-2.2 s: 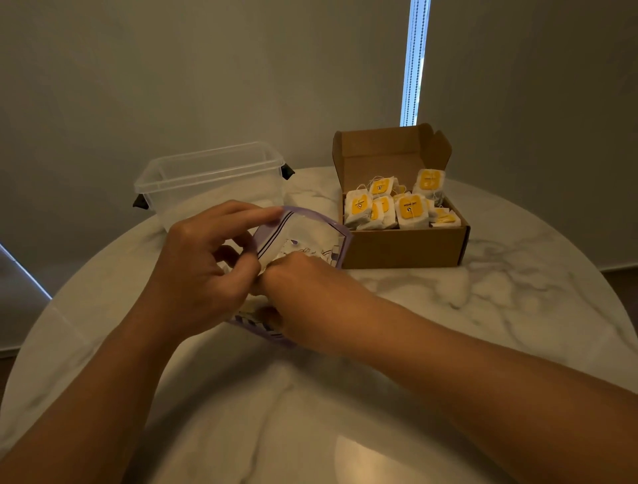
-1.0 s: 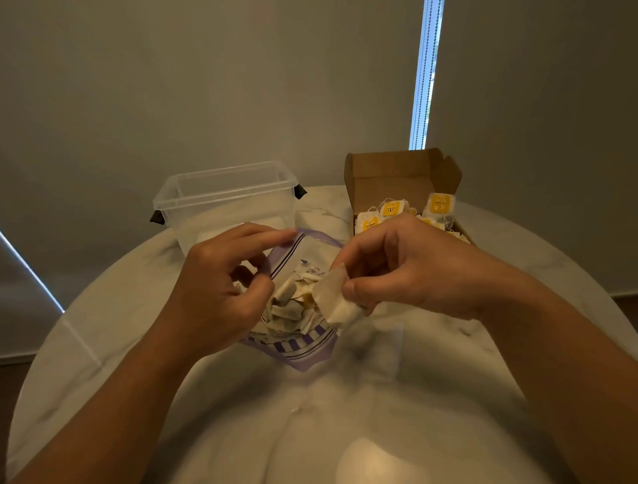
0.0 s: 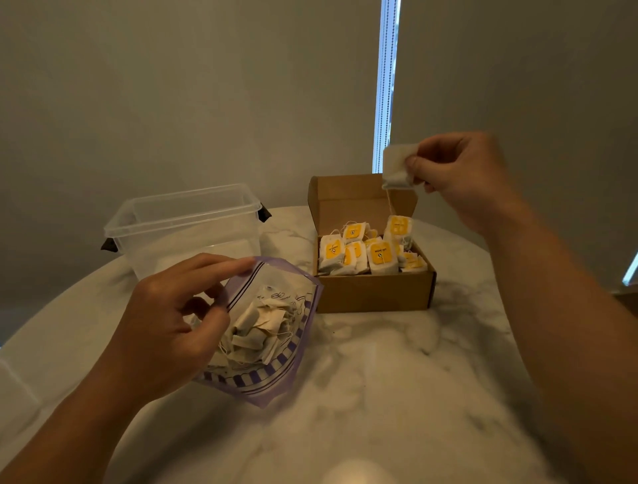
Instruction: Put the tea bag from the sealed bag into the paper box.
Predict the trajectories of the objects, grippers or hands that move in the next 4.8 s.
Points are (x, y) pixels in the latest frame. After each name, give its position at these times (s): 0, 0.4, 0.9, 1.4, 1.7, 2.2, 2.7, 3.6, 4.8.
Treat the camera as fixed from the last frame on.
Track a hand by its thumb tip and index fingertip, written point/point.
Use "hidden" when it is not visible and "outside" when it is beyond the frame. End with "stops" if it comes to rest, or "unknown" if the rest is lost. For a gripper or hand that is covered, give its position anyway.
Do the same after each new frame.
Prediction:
purple-trimmed zip bag: (262, 329) (263, 329) (263, 329) (257, 327) (262, 325) (262, 323) (261, 317) (270, 333) (278, 330)
tea bag with yellow tag: (399, 167) (384, 226) (397, 234) stops
tea bag with yellow tag: hidden hidden hidden hidden hidden hidden hidden (305, 334) (372, 222)
left hand: (226, 295)/(253, 258) (227, 295)/(254, 259) (230, 295)/(259, 258) (240, 295)/(262, 254) (244, 294)/(268, 257) (240, 299)/(270, 259) stops
right hand: (406, 159)/(405, 152) (390, 225)/(391, 215) (403, 212)/(411, 200) (263, 359)/(243, 338) (290, 329)/(270, 316) (270, 344)/(261, 343) (257, 370)/(251, 353) (306, 313)/(294, 312) (377, 211)/(374, 204)

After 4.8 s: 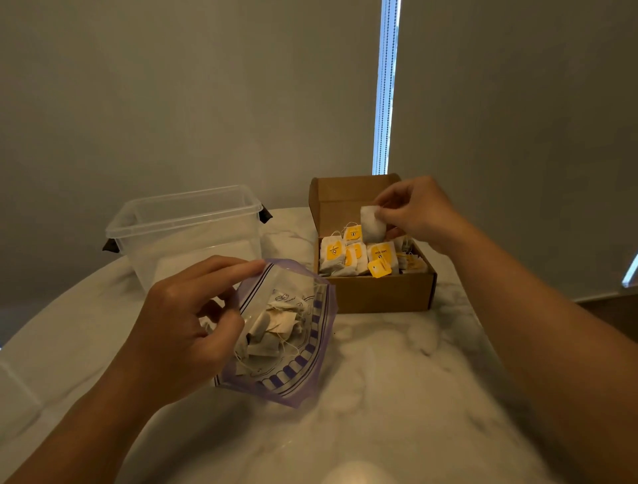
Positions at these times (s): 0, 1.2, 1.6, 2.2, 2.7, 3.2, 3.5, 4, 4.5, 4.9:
purple-trimmed zip bag: (279, 331) (270, 327) (268, 319) (267, 325) (268, 320) (263, 328) (266, 329) (276, 331) stops
tea bag with yellow tag: hidden hidden hidden (261, 334) (257, 337) (273, 338) (298, 347) (371, 215) (406, 232) (400, 244)
right hand: (377, 213)/(375, 206) (270, 346)/(251, 318) (257, 353)/(242, 327) (279, 345)/(267, 338) (258, 331)/(263, 327) (265, 339)/(259, 326) (296, 338)/(283, 323) (382, 212)/(376, 190) (405, 225)/(395, 217) (398, 241)/(391, 232)

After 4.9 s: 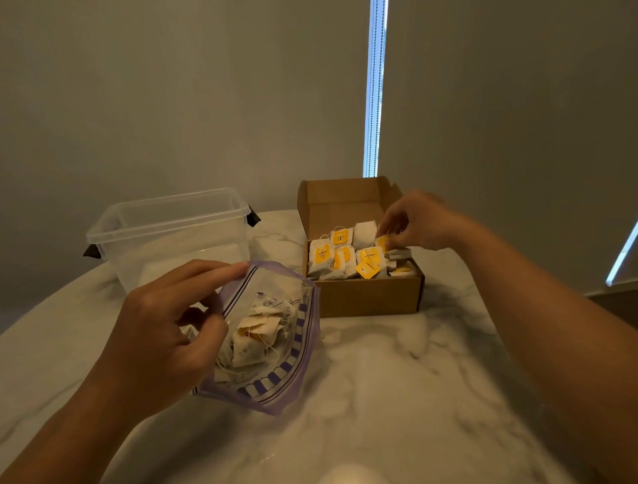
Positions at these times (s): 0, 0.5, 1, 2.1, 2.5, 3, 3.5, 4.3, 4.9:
purple-trimmed zip bag: (262, 337) (262, 337) (245, 339) (256, 335) (269, 337) (267, 335) (266, 335) (252, 334) (248, 325)
tea bag with yellow tag: hidden hidden hidden (254, 364) (355, 280) (355, 227) (346, 241) stops
right hand: (386, 244)/(380, 235) (374, 230)/(369, 216) (247, 358)/(233, 326) (286, 326)/(277, 316) (368, 250)/(363, 241) (361, 216)/(359, 210) (369, 213)/(365, 204) (260, 332)/(242, 312) (258, 317)/(254, 316)

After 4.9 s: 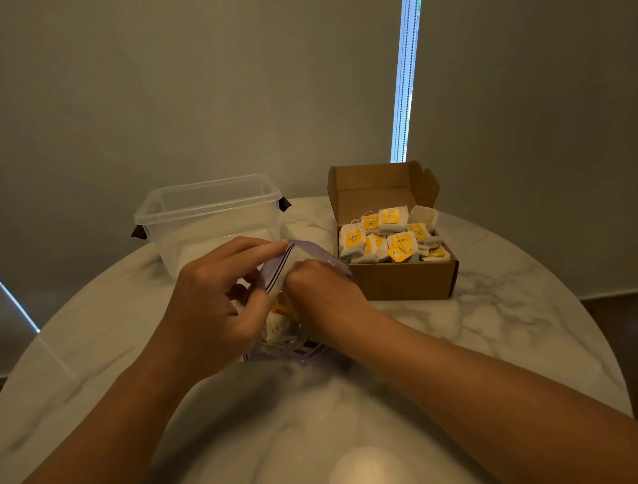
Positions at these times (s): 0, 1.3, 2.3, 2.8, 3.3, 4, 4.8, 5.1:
purple-trimmed zip bag: (289, 299) (301, 307) (300, 307) (290, 307) (287, 304) (301, 308) stops
tea bag with yellow tag: hidden (398, 202) (378, 223) stops
tea bag with yellow tag: hidden hidden hidden hidden hidden (377, 251) (442, 224) (429, 232)
right hand: (293, 296)/(289, 295) (412, 190)/(407, 182) (385, 197)/(381, 193) (301, 321)/(273, 307) (297, 310)/(287, 300) (382, 241)/(382, 223) (426, 206)/(414, 209) (413, 219)/(404, 215)

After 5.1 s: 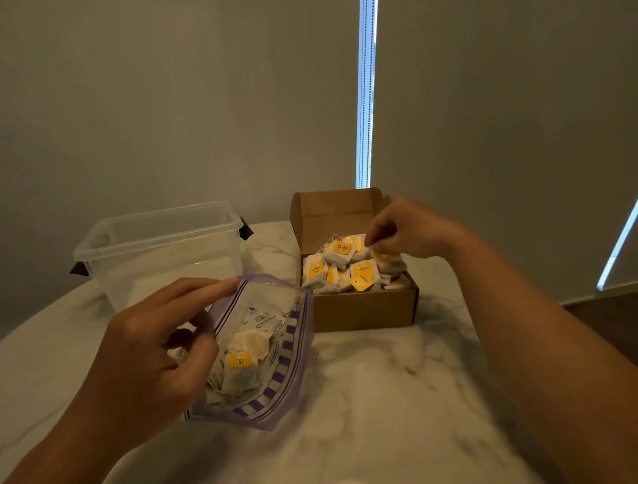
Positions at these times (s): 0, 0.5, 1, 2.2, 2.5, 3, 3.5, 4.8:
purple-trimmed zip bag: (257, 350) (257, 351) (256, 351) (244, 343) (245, 345) (245, 348) (240, 351) (251, 355)
tea bag with yellow tag: (239, 371) (239, 371) (239, 371) hidden hidden (241, 377) (243, 377) (333, 267)
right hand: (374, 247)/(365, 244) (379, 253)/(375, 243) (377, 238)/(374, 233) (236, 363)/(228, 344) (236, 366)/(234, 353) (241, 365)/(245, 359) (241, 357)/(234, 337) (332, 261)/(330, 246)

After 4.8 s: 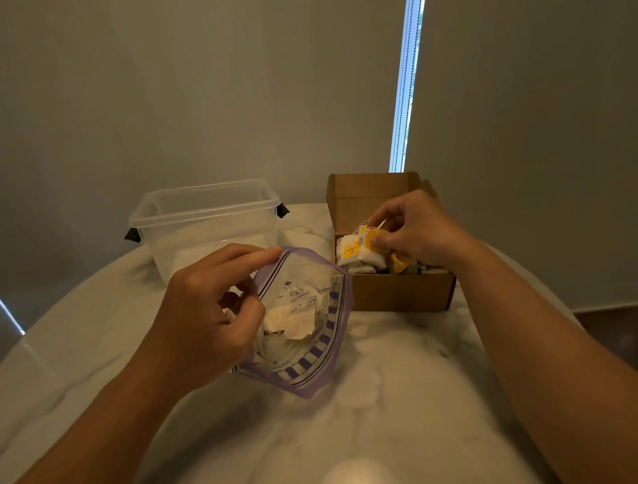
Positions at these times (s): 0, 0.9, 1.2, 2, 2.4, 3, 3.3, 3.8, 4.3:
purple-trimmed zip bag: (296, 320) (296, 321) (298, 321) (285, 313) (286, 311) (295, 321) stops
tea bag with yellow tag: (299, 323) (299, 323) (299, 323) hidden hidden (364, 242) (350, 233) (346, 241) (345, 245)
right hand: (370, 241)/(368, 226) (367, 246)/(363, 238) (384, 233)/(376, 220) (295, 339)/(284, 314) (302, 329)/(290, 319) (369, 228)/(359, 219) (354, 217)/(345, 213) (351, 227)/(342, 224) (346, 238)/(342, 236)

